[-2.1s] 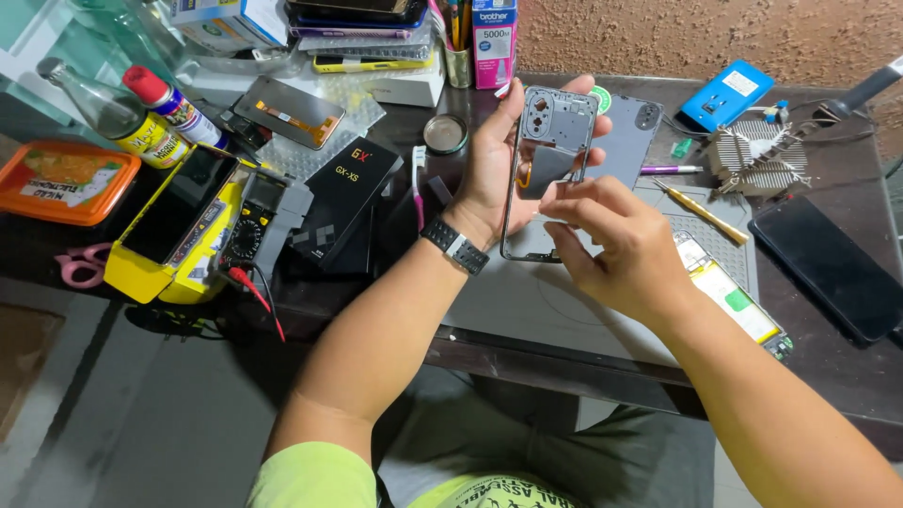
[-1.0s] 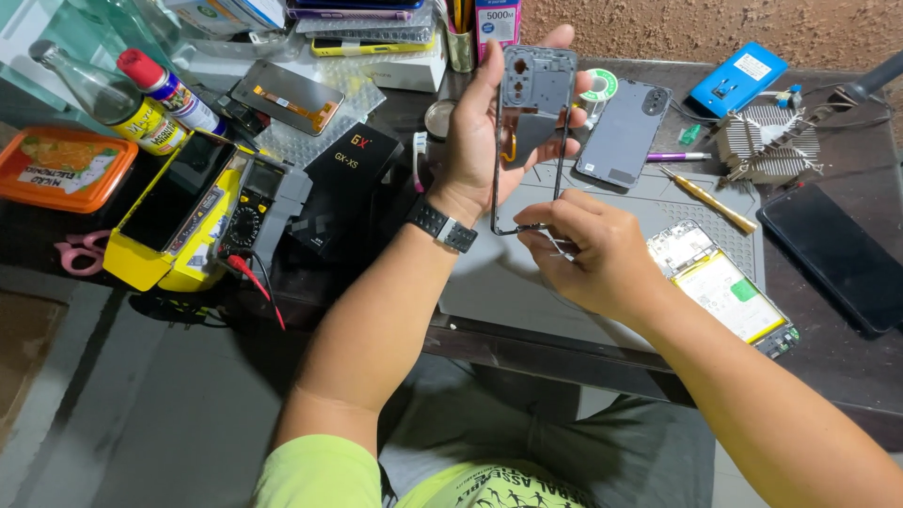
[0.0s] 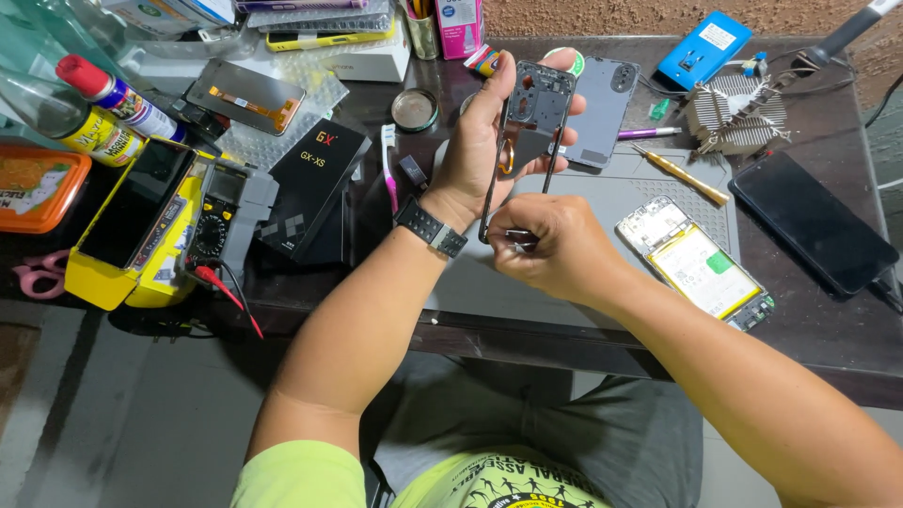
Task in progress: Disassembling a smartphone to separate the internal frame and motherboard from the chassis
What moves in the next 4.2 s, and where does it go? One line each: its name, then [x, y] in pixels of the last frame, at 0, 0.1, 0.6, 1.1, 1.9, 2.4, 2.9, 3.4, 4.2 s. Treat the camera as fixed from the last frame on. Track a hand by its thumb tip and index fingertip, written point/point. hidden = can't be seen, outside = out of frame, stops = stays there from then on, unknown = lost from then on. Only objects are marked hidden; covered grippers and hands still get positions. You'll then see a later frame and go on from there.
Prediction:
dark smartphone mid-frame: [526, 152] [527, 152] [510, 138] [525, 126] [511, 101] [448, 69] [403, 56] [443, 72] [486, 97]
thin metal tweezers: [519, 243] [520, 243] [524, 238] [532, 228] [554, 207] [510, 213] [473, 218] [498, 194] hidden
left hand: [506, 58]/[573, 61] [505, 58]/[573, 59] [461, 45]/[531, 36] [513, 53]/[560, 83] [514, 57]/[531, 68] [426, 11]/[472, 3] [370, 16]/outside [416, 19]/[479, 9] [481, 36]/[511, 54]
right hand: [509, 243]/[501, 247] [509, 246]/[498, 246] [522, 231]/[512, 227] [528, 212]/[522, 215] [540, 203]/[535, 204] [559, 221]/[545, 228] [449, 226]/[446, 228] [460, 185]/[451, 183] [488, 181]/[484, 185]

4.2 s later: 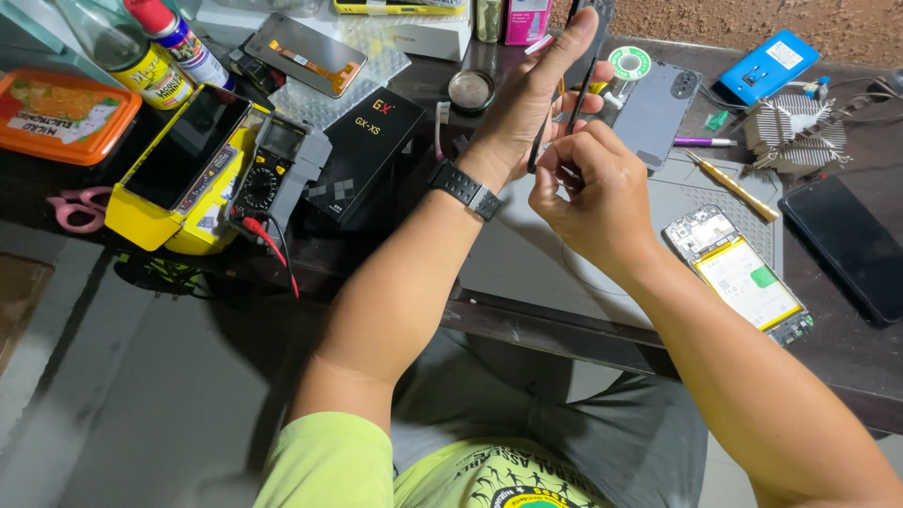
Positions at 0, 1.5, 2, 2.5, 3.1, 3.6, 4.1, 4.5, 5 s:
dark smartphone mid-frame: [570, 82] [522, 52] [549, 31] [549, 29] [546, 43] [542, 41] [547, 44] [544, 43] [550, 55]
thin metal tweezers: hidden [613, 150] [680, 114] [681, 114] [673, 116] [672, 116] [677, 118] [654, 138] [648, 142]
left hand: [588, 16]/[598, 43] outside [606, 61]/outside [610, 98]/[636, 31] [612, 109]/[636, 56] [611, 101]/[631, 50] [617, 106]/[644, 57] [618, 100]/[640, 55] [625, 105]/[649, 62]
right hand: [551, 168]/[549, 172] [562, 137]/[563, 132] [626, 97]/[632, 90] [625, 100]/[631, 89] [626, 101]/[629, 90] [622, 104]/[626, 89] [631, 107]/[636, 94] [624, 102]/[627, 90] [634, 104]/[633, 88]

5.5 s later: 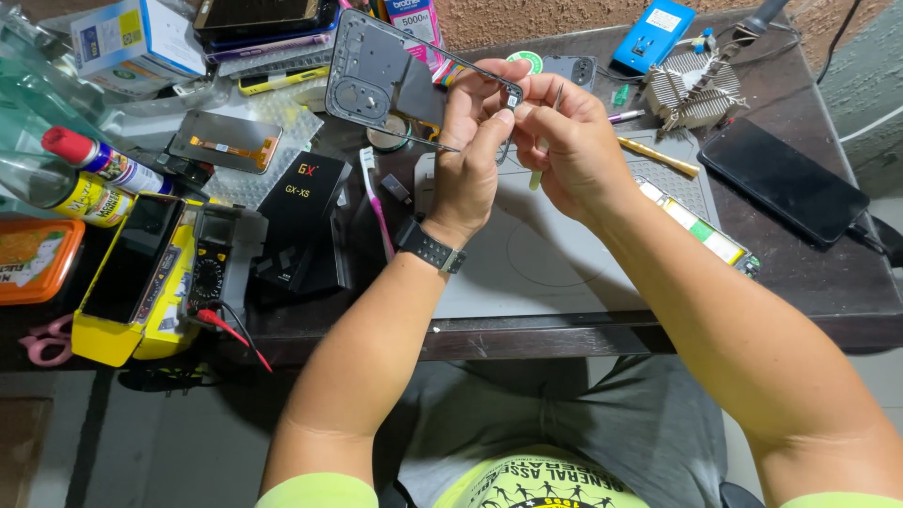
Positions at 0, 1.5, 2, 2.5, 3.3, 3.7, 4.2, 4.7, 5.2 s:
dark smartphone mid-frame: [423, 87] [425, 91] [420, 87] [415, 83] [418, 74] [424, 66] [439, 69] [442, 74] [391, 50]
left hand: [507, 113]/[510, 74] [510, 117]/[512, 76] [504, 117]/[505, 75] [500, 110]/[506, 73] [490, 115]/[491, 78] [492, 127]/[497, 90] [492, 133]/[502, 101] [495, 129]/[508, 106] [446, 92]/[464, 71]
right hand: [517, 114]/[514, 100] [522, 102]/[521, 99] [517, 110]/[517, 107] [516, 112]/[511, 107] [522, 107]/[513, 102] [519, 114]/[515, 111] [520, 131]/[526, 124] [524, 125]/[526, 124] [488, 162]/[508, 177]

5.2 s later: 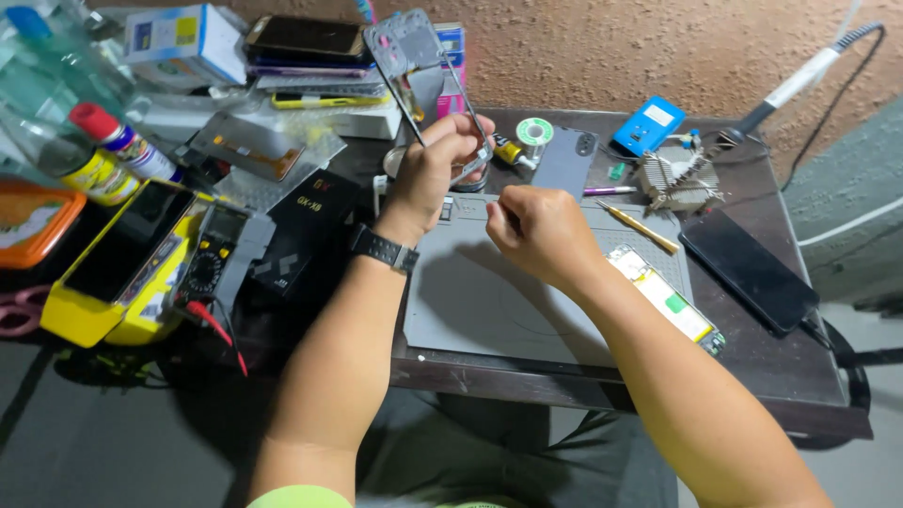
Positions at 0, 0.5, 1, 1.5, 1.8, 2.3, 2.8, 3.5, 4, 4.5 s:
dark smartphone mid-frame: [429, 96] [457, 100] [474, 112] [482, 117] [503, 128] [514, 146] [525, 163] [536, 170] stops
left hand: [471, 140]/[489, 126] [499, 163]/[517, 138] [510, 184]/[531, 159] [511, 190]/[529, 173] [518, 204]/[531, 198] [522, 216]/[544, 213] [532, 234]/[554, 229] stops
right hand: [499, 208]/[515, 224] [525, 176]/[517, 173] [537, 165]/[536, 174] [541, 155]/[536, 157] [542, 161]/[536, 157] [549, 149]/[539, 160] [571, 132]/[562, 160] [579, 125]/[576, 139] [580, 131]/[560, 135] [576, 140]/[569, 142]

